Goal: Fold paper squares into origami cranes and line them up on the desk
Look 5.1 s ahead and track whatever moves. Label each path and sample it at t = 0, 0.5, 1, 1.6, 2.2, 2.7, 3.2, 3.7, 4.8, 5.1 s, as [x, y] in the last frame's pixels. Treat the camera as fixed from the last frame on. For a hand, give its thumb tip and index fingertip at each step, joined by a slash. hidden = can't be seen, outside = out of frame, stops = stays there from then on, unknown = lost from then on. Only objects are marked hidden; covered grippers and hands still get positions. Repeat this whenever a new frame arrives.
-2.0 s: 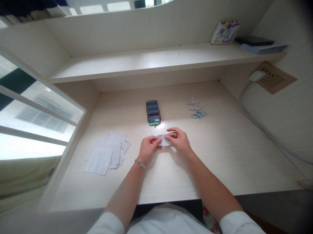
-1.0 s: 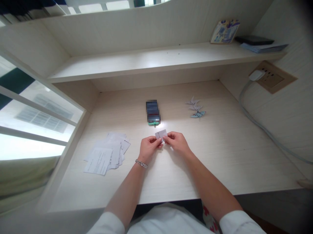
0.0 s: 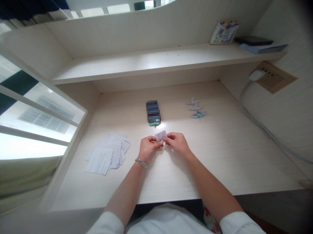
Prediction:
left hand: [164, 142]/[160, 141] [164, 143]/[162, 146] [165, 146]/[160, 145] [163, 140]/[159, 134] [163, 142]/[161, 134] [159, 139]/[158, 134] [159, 138]/[157, 134] [159, 139]/[156, 135] [154, 135]/[155, 134] [158, 138]/[157, 134]
right hand: [164, 139]/[164, 140] [165, 137]/[165, 138] [165, 136]/[165, 137] [165, 135]/[166, 130] [167, 132]/[168, 134] [165, 134]/[167, 136] stops

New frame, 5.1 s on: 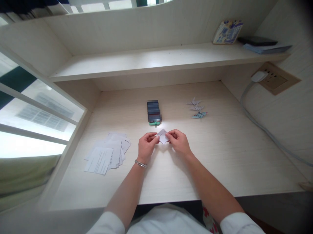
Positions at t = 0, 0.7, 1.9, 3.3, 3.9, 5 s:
right hand: [167, 134]/[167, 136] [166, 135]/[166, 137] [166, 135]/[166, 136] [166, 135]/[163, 131] [165, 136]/[164, 133] [164, 137]/[166, 136]

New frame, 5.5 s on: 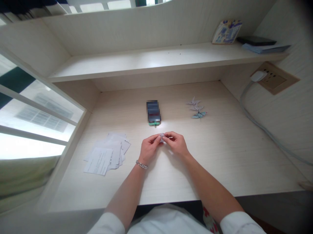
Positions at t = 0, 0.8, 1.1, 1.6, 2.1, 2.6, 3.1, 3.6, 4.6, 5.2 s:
left hand: [162, 139]/[163, 135] [162, 139]/[163, 136] [162, 138]/[163, 136] [162, 139]/[162, 137] [161, 138]/[161, 137] [159, 137]/[159, 136] [157, 135]/[157, 135] [156, 135]/[156, 135] [162, 141]/[158, 136] [162, 141]/[160, 136]
right hand: [163, 138]/[163, 136] [164, 138]/[161, 137] [164, 139]/[161, 138] [165, 139]/[162, 136] [163, 138]/[163, 135] [162, 139]/[164, 136] [160, 139]/[161, 138] [162, 136]/[162, 141] [167, 133]/[164, 136] [168, 132]/[165, 135]

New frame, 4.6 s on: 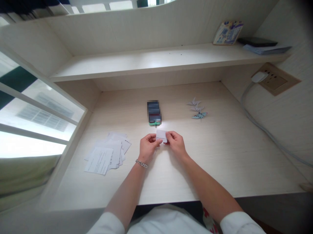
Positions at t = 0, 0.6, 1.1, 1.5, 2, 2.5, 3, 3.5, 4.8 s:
folded white paper square: [161, 136] [162, 136] [162, 135] [161, 133] [160, 142] [162, 145] [163, 143] [162, 143] [160, 147]
left hand: [163, 141]/[159, 136] [163, 141]/[160, 136] [162, 140]/[158, 134] [161, 139]/[156, 132] [159, 138]/[159, 137] [162, 142]/[161, 138] [161, 141]/[159, 136] [160, 141]/[159, 138] [158, 143]/[159, 142]
right hand: [167, 133]/[165, 136] [168, 132]/[166, 135] [166, 134]/[165, 134] [163, 138]/[163, 134] [165, 136]/[162, 140] [164, 137]/[163, 140] [164, 137]/[164, 139] [163, 140]/[163, 141] [161, 144]/[160, 142]

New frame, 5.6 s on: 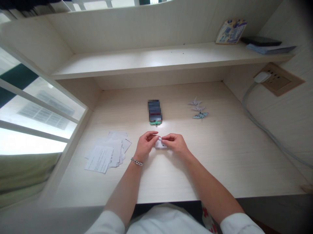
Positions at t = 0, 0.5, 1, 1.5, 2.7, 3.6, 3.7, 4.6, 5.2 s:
folded white paper square: [160, 143] [159, 144] [160, 145] [160, 144] [160, 144] [158, 143] [159, 143] [159, 140] [168, 140]
left hand: [158, 138]/[158, 133] [160, 140]/[158, 135] [159, 139]/[157, 134] [161, 140]/[159, 135] [159, 138]/[155, 134] [158, 138]/[152, 132] [158, 138]/[152, 132] [156, 135]/[151, 131] [153, 141]/[154, 144]
right hand: [162, 142]/[162, 140] [161, 142]/[160, 141] [161, 142]/[161, 141] [162, 141]/[162, 140] [163, 141]/[162, 143] [166, 144]/[164, 146] [166, 144]/[164, 146] [166, 138]/[165, 139] [171, 136]/[172, 138]

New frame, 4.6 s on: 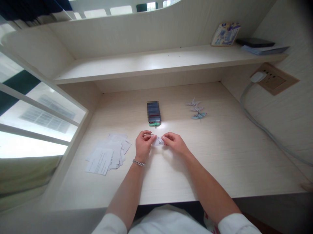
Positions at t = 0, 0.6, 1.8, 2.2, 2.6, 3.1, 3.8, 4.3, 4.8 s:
folded white paper square: [158, 141] [167, 141] [159, 139] [159, 139] [158, 139] [157, 143] stops
left hand: [155, 137]/[150, 133] [152, 143]/[153, 145] [160, 143]/[159, 138] [160, 143]/[160, 139] [161, 144]/[160, 140] [158, 144]/[158, 141] stops
right hand: [165, 139]/[163, 140] [170, 137]/[171, 139] [163, 137]/[165, 137] [163, 138]/[163, 137] [163, 138]/[163, 137] [161, 143]/[161, 140] stops

